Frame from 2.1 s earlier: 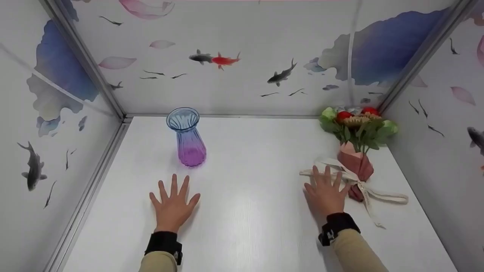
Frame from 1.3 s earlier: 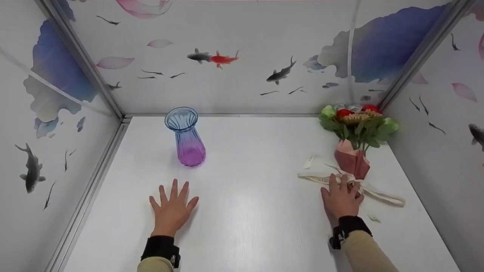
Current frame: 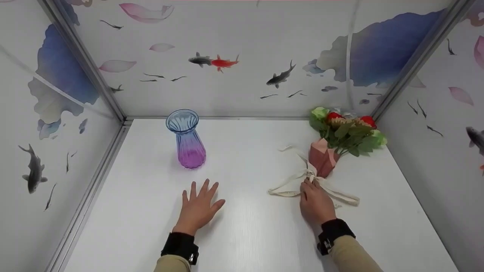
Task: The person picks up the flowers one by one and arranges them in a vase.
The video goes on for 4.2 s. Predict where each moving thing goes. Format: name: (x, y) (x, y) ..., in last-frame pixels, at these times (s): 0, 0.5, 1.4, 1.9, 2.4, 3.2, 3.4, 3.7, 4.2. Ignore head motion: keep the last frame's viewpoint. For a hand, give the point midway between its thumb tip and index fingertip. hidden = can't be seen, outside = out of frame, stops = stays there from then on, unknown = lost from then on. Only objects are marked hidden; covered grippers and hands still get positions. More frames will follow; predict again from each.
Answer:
flower bouquet in pink wrapping: (335, 146) (323, 147) (294, 149) stops
cream ribbon: (311, 175) (297, 175) (281, 185) (281, 185) (283, 184) (284, 184) (285, 184) (288, 187) (288, 187)
right hand: (304, 187) (291, 190) (282, 202) (282, 201) (291, 198) (300, 206) stops

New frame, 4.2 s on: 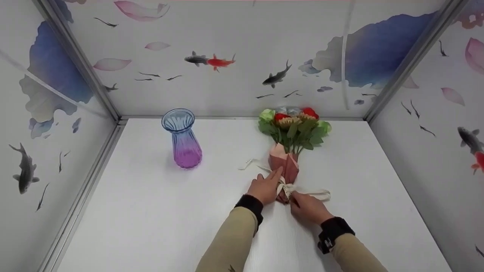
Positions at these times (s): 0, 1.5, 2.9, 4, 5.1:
left hand: (283, 177) (254, 181) (241, 186) (232, 191) (229, 191)
right hand: (295, 204) (307, 194) (307, 191) (314, 193) (321, 194)

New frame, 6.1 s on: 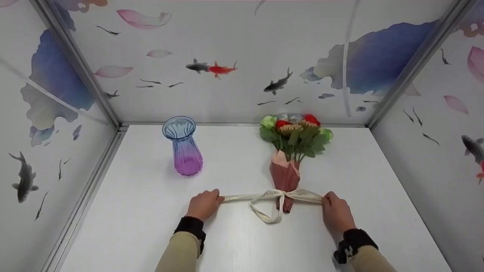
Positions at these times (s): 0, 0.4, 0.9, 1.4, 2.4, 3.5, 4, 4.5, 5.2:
cream ribbon: (282, 194) (282, 194) (282, 193) (284, 193) (286, 194) (290, 193) stops
left hand: (224, 200) (222, 199) (217, 199) (213, 198) (206, 195) (188, 192) (176, 192) (170, 192) (158, 198)
right hand: (326, 200) (327, 199) (329, 201) (331, 201) (336, 200) (344, 194) stops

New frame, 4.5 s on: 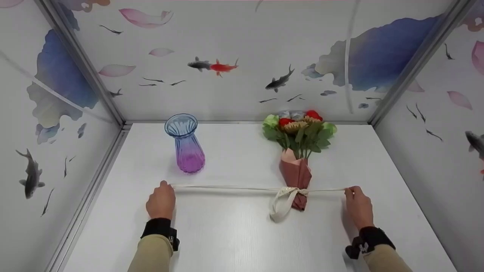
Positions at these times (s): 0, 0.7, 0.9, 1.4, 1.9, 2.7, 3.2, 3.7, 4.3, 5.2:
cream ribbon: (294, 190) (293, 190) (293, 190) (292, 190) (292, 189) (292, 189) (292, 188) (292, 189) (291, 190) (276, 188)
left hand: (173, 189) (161, 195) (157, 196) (162, 193) (192, 182) (232, 183) (260, 187) (264, 192) (259, 189) (243, 184)
right hand: (349, 191) (350, 190) (349, 190) (348, 189) (341, 187) (334, 192) (317, 193) (311, 202) (314, 198) (323, 197)

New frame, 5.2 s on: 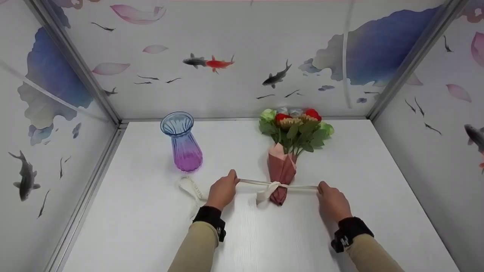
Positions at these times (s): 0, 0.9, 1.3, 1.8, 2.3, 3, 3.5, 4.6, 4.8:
flower bouquet in pink wrapping: (288, 148) (275, 149) (272, 148) stops
cream ribbon: (275, 185) (256, 180) (252, 181) (251, 181) (251, 182) (250, 182) (251, 182) stops
left hand: (241, 181) (217, 181) (212, 181) (201, 179) (202, 178) (215, 172) (234, 175) (251, 184) (252, 185)
right hand: (322, 193) (343, 191) (355, 192) (370, 193) (366, 194) (343, 178) (311, 175) (266, 184) (263, 185)

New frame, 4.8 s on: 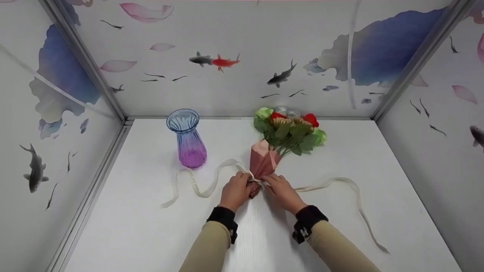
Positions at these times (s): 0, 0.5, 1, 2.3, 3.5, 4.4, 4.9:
cream ribbon: (258, 181) (257, 182) (258, 183) (264, 179) (276, 179) (292, 179) (322, 181)
right hand: (266, 183) (264, 185) (265, 186) (277, 181) (308, 162) (340, 158) (379, 159)

